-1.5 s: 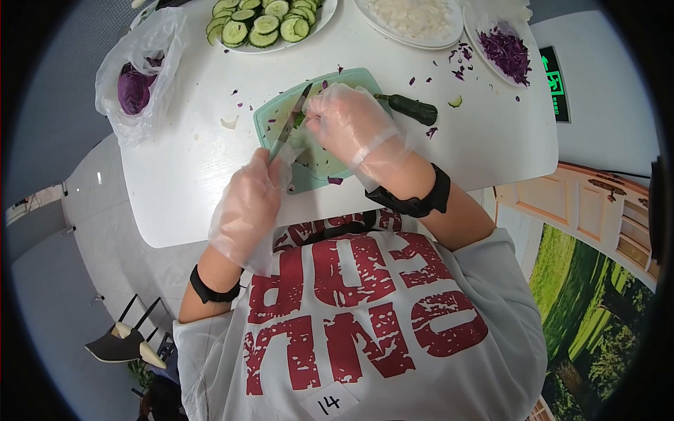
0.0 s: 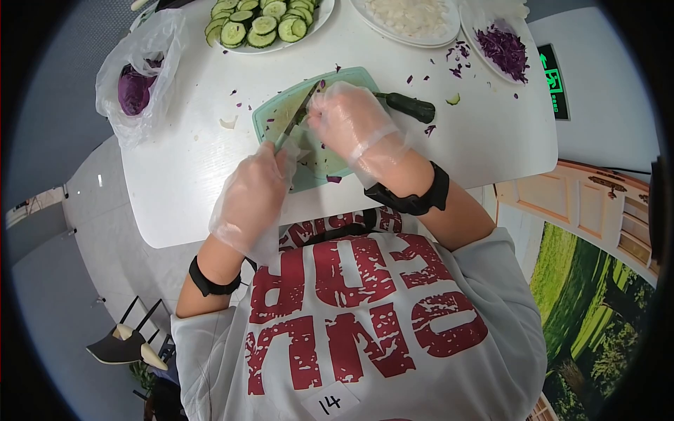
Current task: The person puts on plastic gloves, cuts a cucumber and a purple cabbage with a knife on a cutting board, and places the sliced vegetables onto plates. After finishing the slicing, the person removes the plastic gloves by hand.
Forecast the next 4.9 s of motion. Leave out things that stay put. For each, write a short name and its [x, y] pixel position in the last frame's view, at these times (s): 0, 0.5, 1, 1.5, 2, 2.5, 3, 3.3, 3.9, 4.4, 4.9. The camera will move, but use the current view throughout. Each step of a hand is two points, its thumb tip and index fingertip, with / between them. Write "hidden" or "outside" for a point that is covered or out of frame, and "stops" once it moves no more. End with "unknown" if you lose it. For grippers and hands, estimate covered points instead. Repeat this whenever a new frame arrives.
knife with mint-green handle: [284, 137] [283, 138] [288, 138] [284, 140] [267, 150] [281, 150] [273, 157] [249, 149] [260, 144] [257, 141] [250, 137]
round cucumber slice: hidden hidden [300, 116] [293, 111] [293, 111] [293, 111] [293, 111] [293, 111] [293, 99] [294, 87] [316, 70]
left hand: [285, 157]/[271, 163] [288, 159]/[272, 166] [291, 157]/[277, 164] [281, 159]/[272, 166] [256, 162]/[250, 167] [267, 169]/[264, 174] [257, 177]/[252, 183] [242, 168]/[234, 170] [254, 168]/[243, 158] [254, 166]/[240, 144] [234, 167]/[226, 158]
right hand: [319, 114]/[319, 119] [318, 113]/[321, 118] [319, 115]/[322, 119] [326, 115]/[329, 114] [328, 115]/[333, 103] [311, 126]/[321, 106] [317, 120]/[329, 104] [304, 106]/[312, 89] [295, 104]/[300, 101] [301, 97]/[309, 87] [319, 74]/[332, 73]

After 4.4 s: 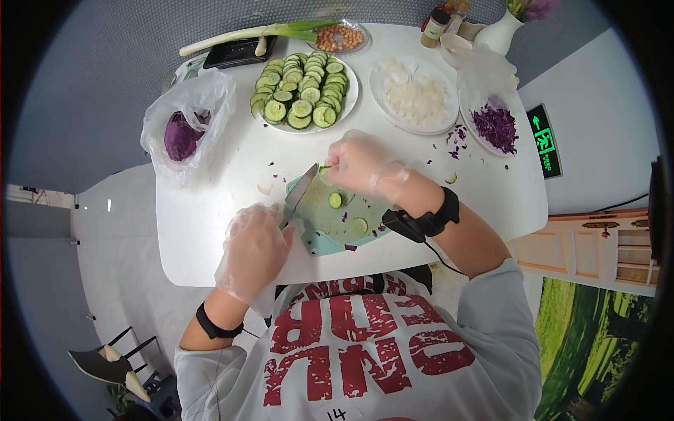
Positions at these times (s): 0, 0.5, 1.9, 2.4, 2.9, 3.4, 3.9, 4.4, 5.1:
knife with mint-green handle: [289, 208] [284, 205] [284, 207] [284, 207] [284, 207] [284, 207] [280, 209] [279, 218] [309, 222]
round cucumber slice: [324, 168] [345, 158] [334, 70] [333, 70] hidden hidden hidden hidden hidden
left hand: [288, 230]/[277, 209] [272, 228]/[265, 220] [313, 90]/[303, 96] [312, 91]/[312, 85] [274, 170]/[274, 152] [277, 226]/[263, 210] [268, 221]/[266, 226] [270, 231]/[267, 230] [300, 236]/[292, 237]
right hand: [330, 178]/[336, 170] [347, 162]/[356, 161] [333, 71]/[348, 67] [333, 74]/[348, 69] [377, 115]/[392, 120] [388, 218]/[395, 209] [366, 218]/[373, 206] [346, 206]/[346, 194] [341, 206]/[344, 194]

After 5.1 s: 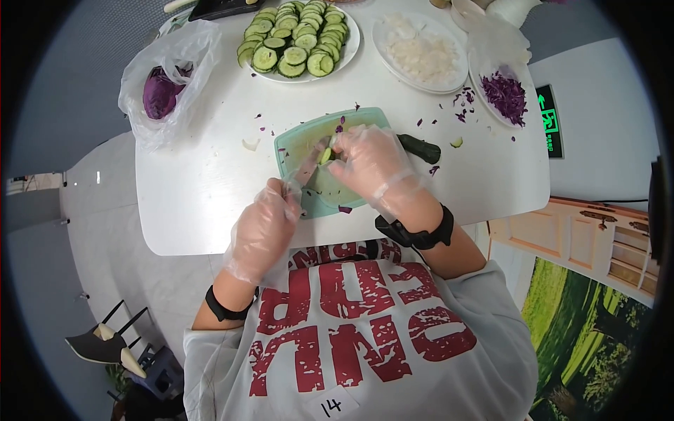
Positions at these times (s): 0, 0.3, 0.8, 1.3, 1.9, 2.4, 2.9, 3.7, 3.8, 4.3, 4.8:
knife with mint-green handle: [299, 180] [304, 179] [295, 177] [282, 180] [287, 185] [305, 189] [297, 197] [305, 197] [307, 197] [305, 195] [301, 194]
small cucumber end piece: [327, 156] [323, 155] [319, 152] [315, 154] [313, 152] [332, 156] [334, 161] [342, 161] [343, 161] [342, 161] [337, 160]
left hand: [289, 196]/[279, 197] [299, 198]/[286, 199] [285, 196]/[275, 195] [275, 192]/[269, 199] [279, 198]/[272, 204] [295, 202]/[286, 208] [285, 210]/[276, 217] [294, 211]/[285, 218] [296, 211]/[285, 217] [295, 209]/[283, 215] [291, 208]/[281, 214]
right hand: [336, 163]/[340, 150] [333, 161]/[339, 153] [335, 160]/[338, 152] [341, 157]/[339, 151] [320, 159]/[324, 147] [340, 158]/[339, 154] [349, 163]/[351, 159] [349, 167]/[358, 164] [349, 168]/[358, 164] [348, 164]/[354, 157] [347, 163]/[347, 152]

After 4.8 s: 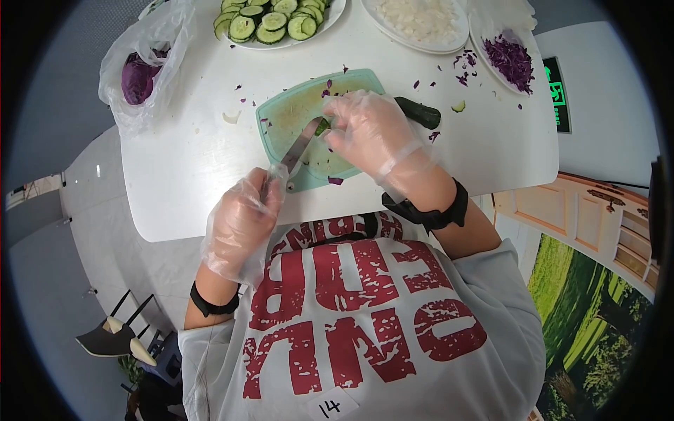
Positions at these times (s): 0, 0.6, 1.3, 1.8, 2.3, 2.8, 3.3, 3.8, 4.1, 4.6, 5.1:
knife with mint-green handle: [285, 166] [285, 158] [290, 155] [295, 151] [294, 150] [292, 152] [292, 150] [292, 149] [292, 148] [299, 146] [300, 146]
left hand: [275, 182]/[265, 189] [268, 184]/[261, 183] [269, 176]/[264, 170] [265, 173]/[266, 162] [266, 174]/[271, 156] [260, 174]/[270, 155] [260, 173]/[270, 154] [261, 169]/[271, 151] [266, 167]/[272, 151] [284, 162]/[283, 147] [283, 162]/[284, 147]
right hand: [335, 130]/[334, 118] [333, 132]/[329, 120] [334, 140]/[332, 126] stops

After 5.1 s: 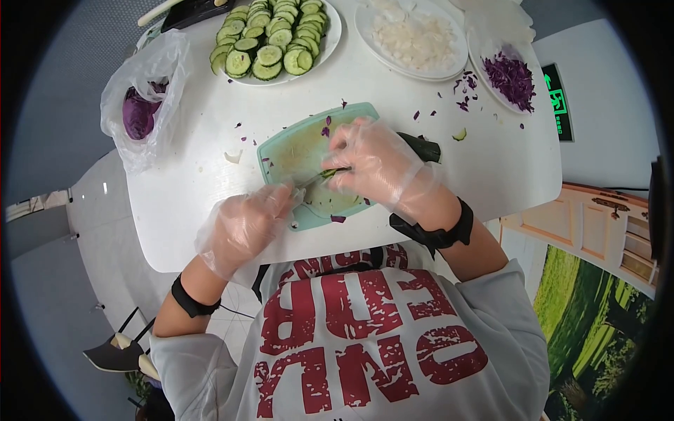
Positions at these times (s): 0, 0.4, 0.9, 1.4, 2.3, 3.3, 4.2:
knife with mint-green handle: [302, 186] [298, 188] [287, 191] [273, 183] [266, 182] [277, 181] [281, 185]
small cucumber end piece: [334, 173] [333, 175] [384, 116] stops
small thin cucumber slice: [333, 169] [337, 168] [347, 162] [359, 154] [302, 26] hidden hidden
left hand: [286, 203]/[287, 189] [282, 204]/[285, 186] [275, 210]/[279, 185] [263, 203]/[263, 181] [246, 196]/[244, 166] [261, 208]/[265, 186] [263, 205]/[274, 190]
right hand: [336, 181]/[332, 170] [339, 184]/[331, 164] [337, 184]/[328, 172] [354, 156]/[354, 153] [303, 25]/[315, 23] [374, 174]/[372, 153] [335, 188]/[344, 180]

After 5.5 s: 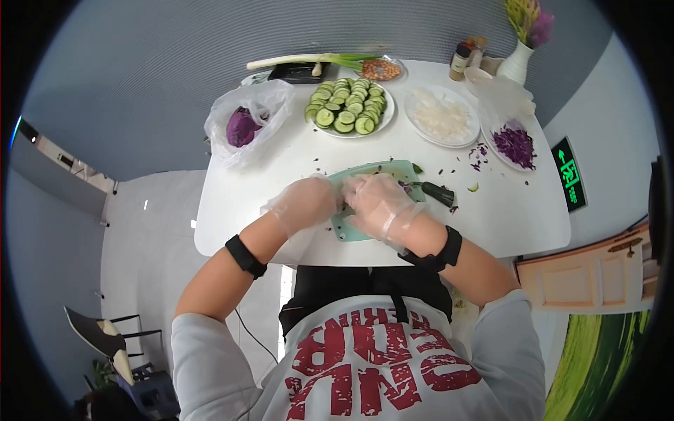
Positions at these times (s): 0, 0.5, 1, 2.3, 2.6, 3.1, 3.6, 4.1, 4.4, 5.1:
knife with mint-green handle: [341, 203] [339, 203] [330, 206] [376, 211] stops
purple cabbage chunk: [242, 127] [242, 127] [242, 127] [236, 104] [213, 85] [308, 140] [366, 181] [362, 168] [354, 157] [364, 169]
left hand: [329, 206]/[322, 205] [325, 200]/[324, 195] [250, 106]/[228, 91] [233, 118]/[231, 85] [217, 98]/[202, 67] [296, 169]/[301, 108] [340, 199]/[367, 147] [340, 192]/[348, 155] [331, 206]/[337, 186] [355, 230]/[357, 216]
right hand: [354, 216]/[357, 199] [349, 217]/[355, 206] [345, 216]/[352, 203] [395, 226]/[401, 201] [395, 224]/[402, 202] [410, 226]/[415, 207] [416, 225]/[416, 205] [379, 149]/[382, 137] [346, 135]/[351, 137] [358, 161]/[356, 141]

